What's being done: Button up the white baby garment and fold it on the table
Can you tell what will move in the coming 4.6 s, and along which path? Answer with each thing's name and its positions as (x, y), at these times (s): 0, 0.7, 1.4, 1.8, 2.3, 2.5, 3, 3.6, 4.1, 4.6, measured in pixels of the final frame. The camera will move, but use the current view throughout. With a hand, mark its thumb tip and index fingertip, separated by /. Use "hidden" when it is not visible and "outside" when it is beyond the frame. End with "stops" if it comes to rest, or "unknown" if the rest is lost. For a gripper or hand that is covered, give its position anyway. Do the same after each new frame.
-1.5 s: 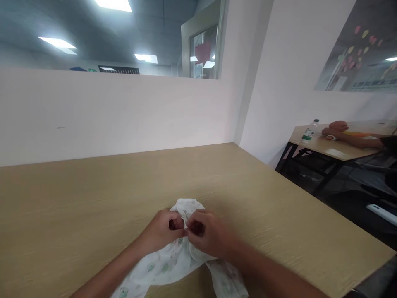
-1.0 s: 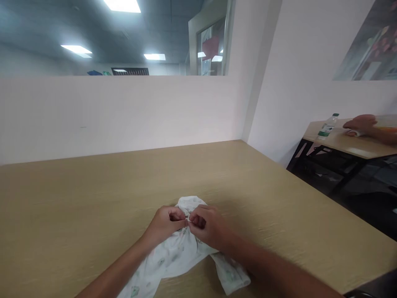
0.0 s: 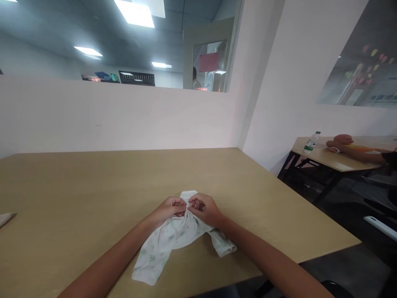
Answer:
white patterned baby garment: (182, 228) (182, 230) (184, 231) (184, 230) (187, 230) (187, 230) (187, 233) (185, 229) (186, 230) (191, 227)

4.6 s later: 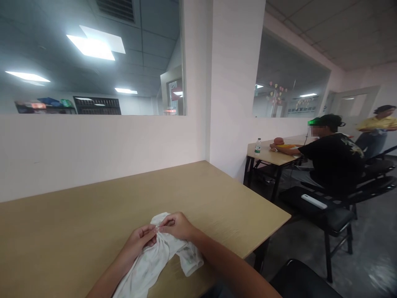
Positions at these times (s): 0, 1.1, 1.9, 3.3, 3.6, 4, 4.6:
white patterned baby garment: (159, 250) (157, 252) (157, 252) (154, 245) (149, 238) (135, 251) (159, 248)
left hand: (160, 228)/(157, 232) (161, 224)/(159, 224) (141, 216)/(141, 222) (142, 227)/(140, 224) (126, 216)/(122, 220) (108, 198)/(104, 208) (121, 256)/(111, 256)
right hand: (159, 229)/(160, 228) (161, 225)/(162, 225) (171, 212)/(170, 216) (170, 216)/(167, 210) (175, 206)/(172, 210) (167, 186)/(165, 192) (195, 219)/(201, 217)

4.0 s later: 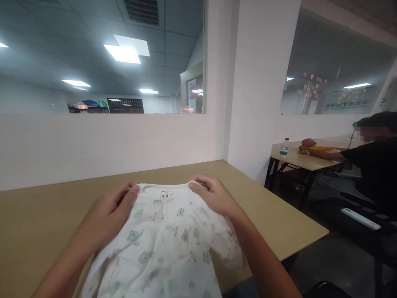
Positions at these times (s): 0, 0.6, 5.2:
white patterned baby garment: (163, 242) (178, 241) (184, 231)
left hand: (139, 189)/(134, 198) (146, 242)/(137, 240) unknown
right hand: (191, 183)/(188, 189) (214, 219)/(219, 217) (210, 214)/(210, 202)

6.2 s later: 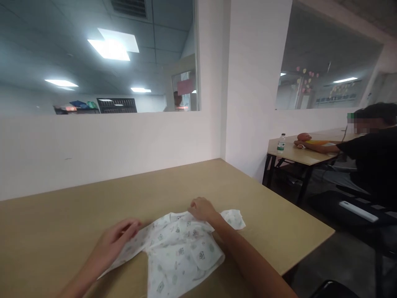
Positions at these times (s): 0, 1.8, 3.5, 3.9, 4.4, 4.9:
white patterned baby garment: (180, 250) (173, 262) (170, 242) (171, 240) (176, 237) (181, 235)
right hand: (190, 209)/(193, 210) (208, 241)/(211, 247) (221, 194)/(228, 204) (221, 207)/(229, 208) (222, 201)/(226, 202) (218, 204)/(224, 205)

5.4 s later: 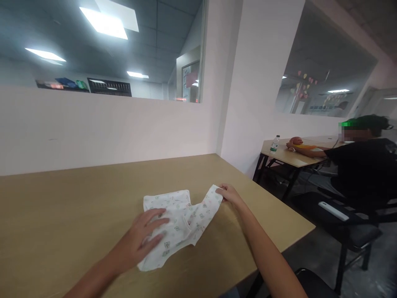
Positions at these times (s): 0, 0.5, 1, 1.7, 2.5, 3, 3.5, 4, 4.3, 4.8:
white patterned baby garment: (172, 225) (161, 229) (163, 229) (166, 220) (169, 228) (170, 224) (169, 220) (172, 232) (171, 234) (173, 237)
left hand: (156, 238)/(166, 220) (129, 214)/(134, 213) (151, 231)/(159, 213) (159, 259)/(166, 228) (152, 199)/(146, 200) (152, 193)/(151, 186) (149, 193)/(150, 181) (143, 243)/(154, 233) (158, 225)/(162, 223) (168, 232)/(166, 214)
right hand: (216, 190)/(218, 192) (162, 219)/(159, 214) (165, 219)/(162, 209) (165, 242)/(166, 217) (183, 190)/(188, 193) unknown

